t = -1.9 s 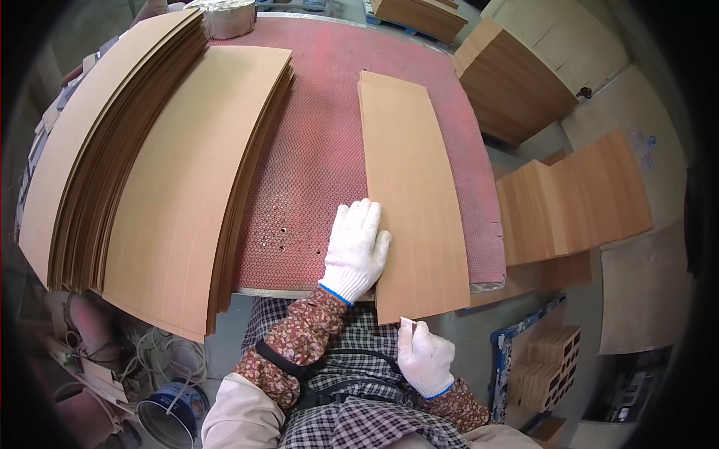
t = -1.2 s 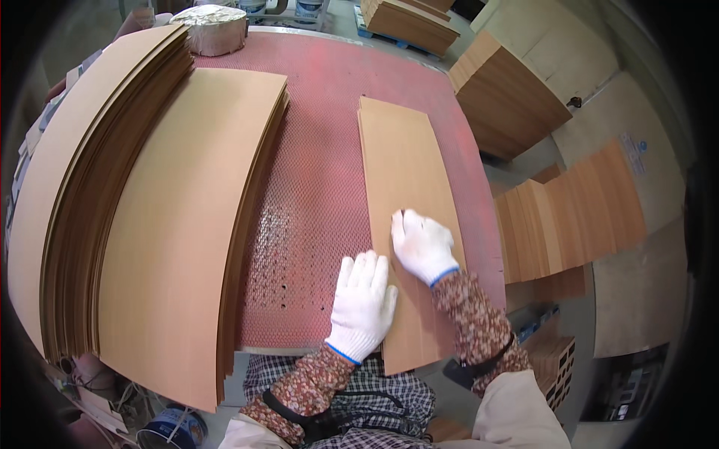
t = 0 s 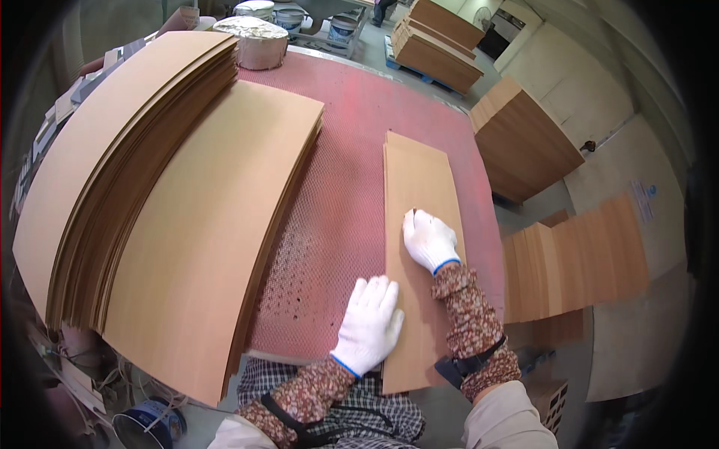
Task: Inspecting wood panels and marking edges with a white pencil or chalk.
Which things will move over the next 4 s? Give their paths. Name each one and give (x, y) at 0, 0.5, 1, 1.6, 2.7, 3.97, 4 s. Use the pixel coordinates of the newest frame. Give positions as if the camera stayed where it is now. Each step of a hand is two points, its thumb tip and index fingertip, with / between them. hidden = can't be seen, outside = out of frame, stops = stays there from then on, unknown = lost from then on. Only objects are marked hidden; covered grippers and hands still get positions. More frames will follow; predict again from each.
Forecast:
small white chalk-like piece: (411, 212) (399, 329) (442, 311) (432, 317) (248, 295) (432, 355) (431, 355)
thin light-brown wood panel: (426, 238) (426, 238) (402, 219) (402, 220) (230, 176) (199, 168) (199, 168)
left hand: (397, 314)/(394, 287) (382, 260)/(380, 233) (366, 276)/(368, 250) (350, 315)/(347, 283) (150, 288)/(139, 277) (361, 270)/(351, 245) (366, 264)/(355, 239)
right hand: (407, 215)/(414, 225) (393, 335)/(404, 348) (440, 313)/(446, 323) (429, 318)/(434, 330) (244, 299)/(244, 296) (427, 356)/(430, 364) (428, 357)/(432, 366)

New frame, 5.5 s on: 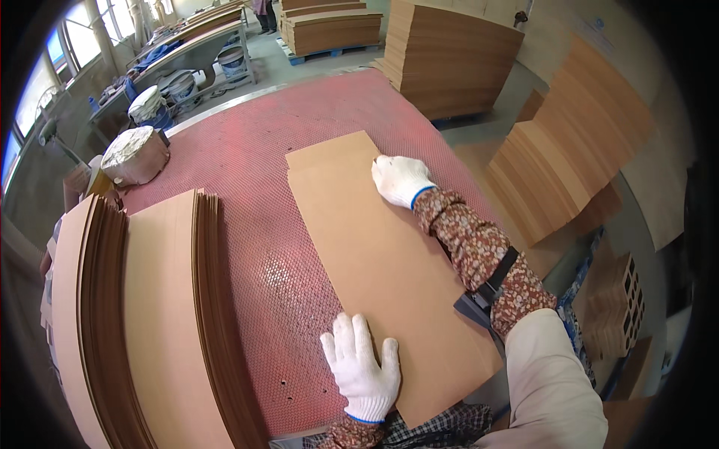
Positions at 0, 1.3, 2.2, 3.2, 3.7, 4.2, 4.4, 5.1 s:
small white chalk-like piece: (375, 162) (457, 313) (457, 358) (339, 134) (351, 180) (458, 334) (466, 358) (426, 319)
left hand: (388, 346)/(356, 318) (355, 312)/(325, 286) (358, 320)/(329, 295) (386, 343)/(353, 315) (333, 283)/(302, 257) (353, 288)/(321, 262) (348, 287)/(318, 260) (354, 296)/(321, 267)
right hand: (380, 172)/(383, 171) (455, 322)/(467, 323) (454, 363)/(467, 368) (339, 137)/(348, 137) (348, 184)/(364, 189) (456, 346)/(472, 351) (459, 363)/(474, 372) (425, 325)/(443, 333)

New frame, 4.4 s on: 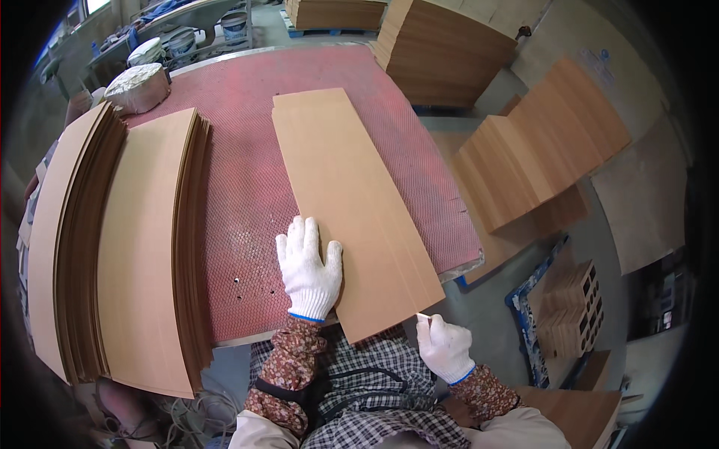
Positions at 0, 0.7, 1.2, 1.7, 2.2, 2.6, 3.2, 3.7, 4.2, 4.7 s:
small white chalk-like piece: (422, 318) (392, 279) (331, 123) (322, 104) (372, 220) (412, 323) (401, 341) (362, 235) (316, 116) (328, 143)
left hand: (332, 245)/(310, 220) (336, 253)/(312, 225) (346, 268)/(319, 236) (348, 272)/(323, 241) (342, 260)/(319, 235) (340, 259)/(319, 235) (337, 263)/(321, 239) (343, 272)/(326, 246) (350, 285)/(330, 256) (350, 282)/(332, 254)
right hand: (416, 321)/(429, 331) (391, 284)/(405, 292) (328, 129)/(337, 132) (320, 112)/(329, 112) (370, 227)/(383, 231) (408, 329)/(419, 337) (400, 347)/(411, 354) (360, 242)/(373, 246) (315, 123)/(324, 123) (328, 152)/(335, 152)

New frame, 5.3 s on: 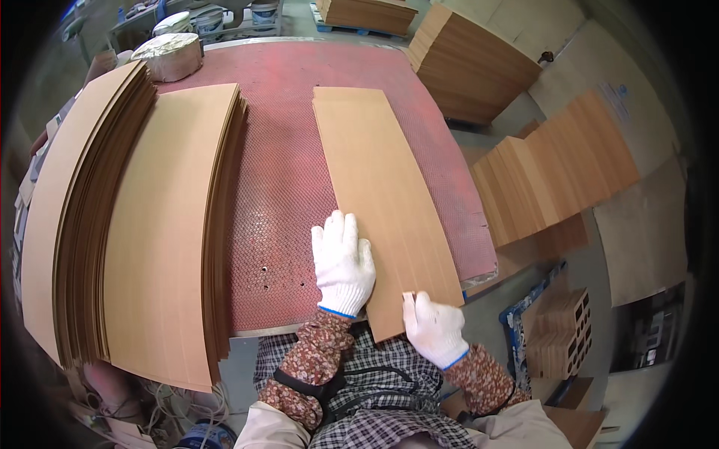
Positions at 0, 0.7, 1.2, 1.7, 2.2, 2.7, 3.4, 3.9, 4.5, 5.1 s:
small white chalk-like piece: (408, 296) (401, 336) (371, 210) (339, 96) (346, 116) (387, 271) (443, 283) (425, 284) (358, 302) (223, 333)
thin light-brown wood panel: (382, 194) (382, 194) (382, 194) (382, 194) (382, 194) (382, 194) (369, 198) (358, 205) (269, 206) (174, 219)
left hand: (360, 243)/(348, 217) (357, 242)/(347, 217) (361, 250)/(351, 220) (369, 261)/(356, 226) (364, 256)/(354, 224) (358, 245)/(352, 220) (358, 278)/(351, 268) (337, 307)/(318, 280) (210, 328)/(204, 305) (160, 348)/(142, 340)
right hand: (405, 303)/(418, 313) (398, 342)/(412, 353) (369, 218)/(379, 221) (337, 102)/(346, 104) (342, 122)/(351, 126) (385, 277)/(398, 287) (439, 285)/(444, 291) (421, 288)/(426, 296) (360, 308)/(358, 287) (221, 342)/(226, 334)

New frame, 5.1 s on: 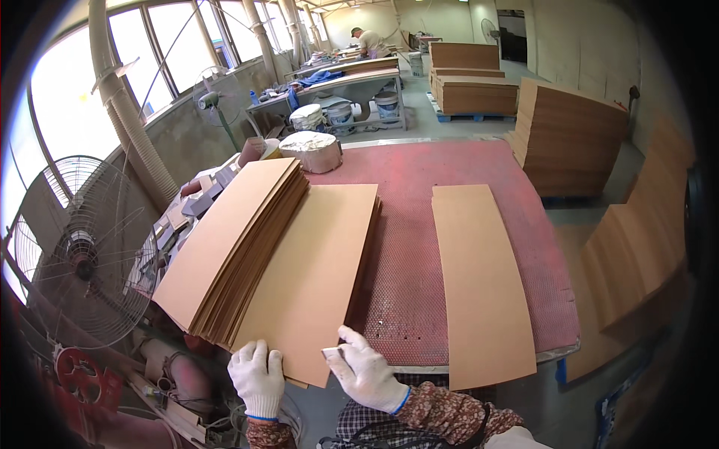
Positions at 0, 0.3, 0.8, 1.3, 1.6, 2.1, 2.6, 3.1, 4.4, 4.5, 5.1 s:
small white chalk-like piece: (331, 352) (325, 345) (503, 380) (521, 383) (520, 381) (506, 267) (486, 198) (493, 217) (508, 393) (507, 390) (486, 232)
left hand: (274, 355)/(262, 345) (270, 350)/(257, 337) (434, 324)/(426, 303) (450, 316)/(443, 293) (452, 319)/(444, 296) (455, 330)/(448, 305) (461, 340)/(451, 314) (459, 337)/(451, 311) (453, 331)/(446, 307) (453, 331)/(446, 308) (457, 342)/(449, 316)
right hand: (327, 356)/(332, 356) (327, 349)/(332, 348) (499, 381)/(502, 385) (517, 386)/(523, 396) (518, 381)/(524, 391) (506, 272)/(511, 277) (486, 202)/(490, 205) (493, 222)/(497, 227) (504, 396)/(510, 402) (503, 394)/(510, 400) (485, 239)/(491, 244)

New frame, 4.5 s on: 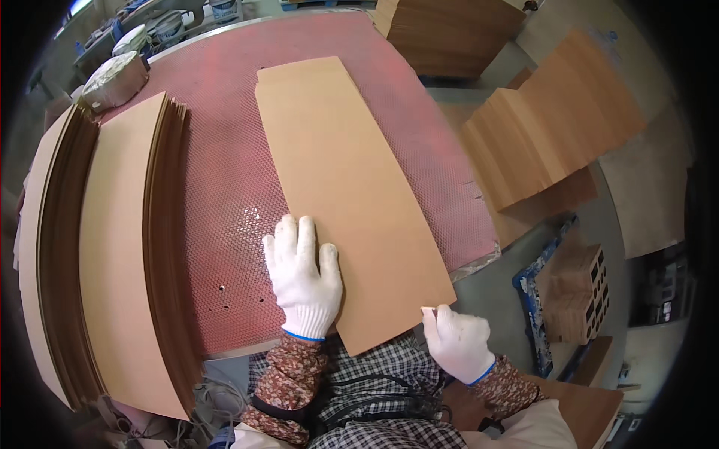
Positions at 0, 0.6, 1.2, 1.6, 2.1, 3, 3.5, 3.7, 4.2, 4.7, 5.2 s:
small white chalk-like piece: (428, 311) (343, 105) (325, 70) (335, 129) (436, 272) (382, 198) (314, 57) (309, 46) (336, 98) (414, 283) (403, 313)
left hand: (326, 250)/(304, 221) (336, 264)/(312, 231) (343, 271)/(319, 240) (303, 211)/(281, 186) (319, 200)/(297, 168) (320, 209)/(300, 179) (336, 227)/(306, 188) (338, 231)/(310, 193) (329, 221)/(303, 187) (322, 214)/(300, 185) (321, 217)/(300, 189)
right hand: (424, 317)/(437, 323) (343, 114)/(352, 119) (325, 76)/(334, 79) (333, 135)/(344, 138) (430, 281)/(445, 287) (382, 206)/(396, 211) (312, 59)/(322, 66) (307, 50)/(316, 54) (331, 101)/(347, 113) (409, 293)/(425, 297) (397, 321)/(416, 332)

